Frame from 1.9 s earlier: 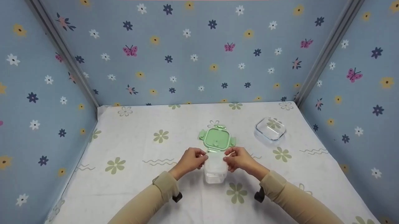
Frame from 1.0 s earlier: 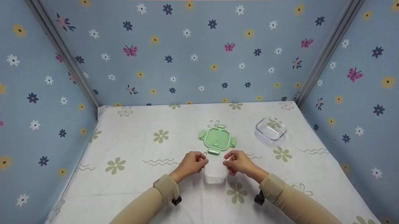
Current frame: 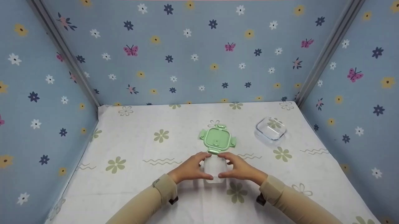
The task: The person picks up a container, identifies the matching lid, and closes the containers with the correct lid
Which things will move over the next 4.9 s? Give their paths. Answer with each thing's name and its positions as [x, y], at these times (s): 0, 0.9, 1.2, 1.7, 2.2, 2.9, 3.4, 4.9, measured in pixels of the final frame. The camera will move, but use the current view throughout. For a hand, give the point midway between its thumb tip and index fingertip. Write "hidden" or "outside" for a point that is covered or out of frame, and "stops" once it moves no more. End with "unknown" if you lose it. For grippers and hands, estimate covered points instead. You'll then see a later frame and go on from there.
left hand: [209, 163] [208, 163] [209, 163] [208, 162] [206, 162] [204, 158] [203, 158] [208, 154]

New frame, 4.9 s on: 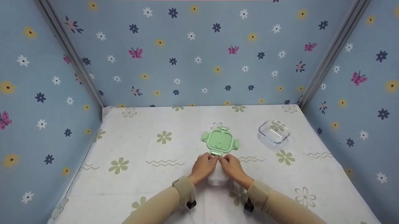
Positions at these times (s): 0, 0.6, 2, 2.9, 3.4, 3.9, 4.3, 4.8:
translucent white plastic container: [218, 177] [218, 177] [218, 177] [217, 177] [218, 176] [214, 174] [206, 168] [196, 161]
translucent white plastic lid: [218, 169] [218, 170] [218, 169] [218, 169] [218, 168] [214, 164] [206, 159] [196, 150]
left hand: [211, 156] [209, 156] [206, 154] [207, 161] [206, 164] [203, 158] [195, 151] [184, 143]
right hand: [216, 156] [217, 156] [220, 156] [221, 161] [221, 164] [218, 160] [211, 156] [201, 148]

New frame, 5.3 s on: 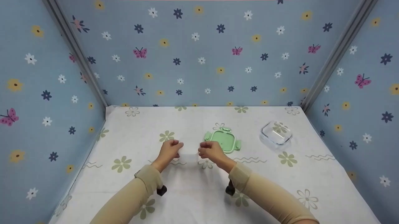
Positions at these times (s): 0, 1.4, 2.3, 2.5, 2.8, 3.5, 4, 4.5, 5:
translucent white plastic container: [190, 156] [176, 150] stops
translucent white plastic lid: [190, 146] [176, 142] stops
left hand: [177, 140] [165, 137] [166, 138] [166, 138] [164, 137] [165, 136] [165, 134] [165, 130] [169, 126]
right hand: [194, 145] [179, 141] [186, 138] [189, 137] [196, 135] [215, 132] [225, 132] [234, 132] [243, 132]

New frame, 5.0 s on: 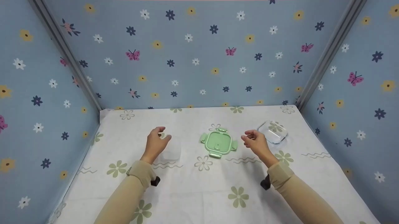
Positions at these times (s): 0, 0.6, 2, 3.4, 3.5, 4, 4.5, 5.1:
left hand: [164, 129] [174, 128] [195, 132] [209, 139] [210, 140] [213, 140] stops
right hand: [239, 133] [251, 132] [273, 136] stops

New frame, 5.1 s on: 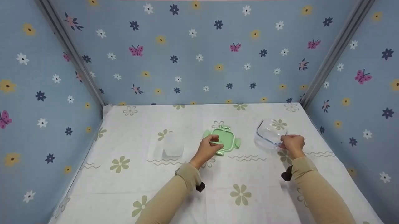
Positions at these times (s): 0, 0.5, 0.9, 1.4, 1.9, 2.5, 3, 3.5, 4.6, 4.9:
clear square glass container: [271, 134] [264, 137] [259, 138] [252, 140] [246, 143] [242, 145] [238, 147] [234, 148] [225, 160] [223, 164]
left hand: [217, 138] [222, 137] [225, 136] [229, 136] [230, 137] [225, 139] [221, 140] [217, 142] [209, 152] [207, 155]
right hand: [279, 135] [273, 136] [268, 137] [260, 138] [254, 141] [250, 143] [246, 143] [242, 145] [234, 155] [232, 158]

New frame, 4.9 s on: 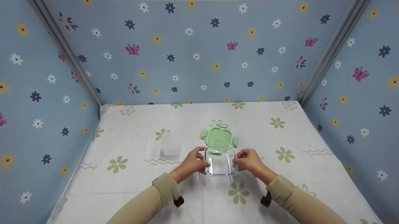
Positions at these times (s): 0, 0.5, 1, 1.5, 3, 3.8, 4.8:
clear square glass container: [221, 163] [220, 169] [218, 172] stops
left hand: [204, 155] [203, 161] [202, 164] stops
right hand: [230, 157] [229, 164] [229, 168] [229, 169] [235, 144] [237, 136] [233, 135]

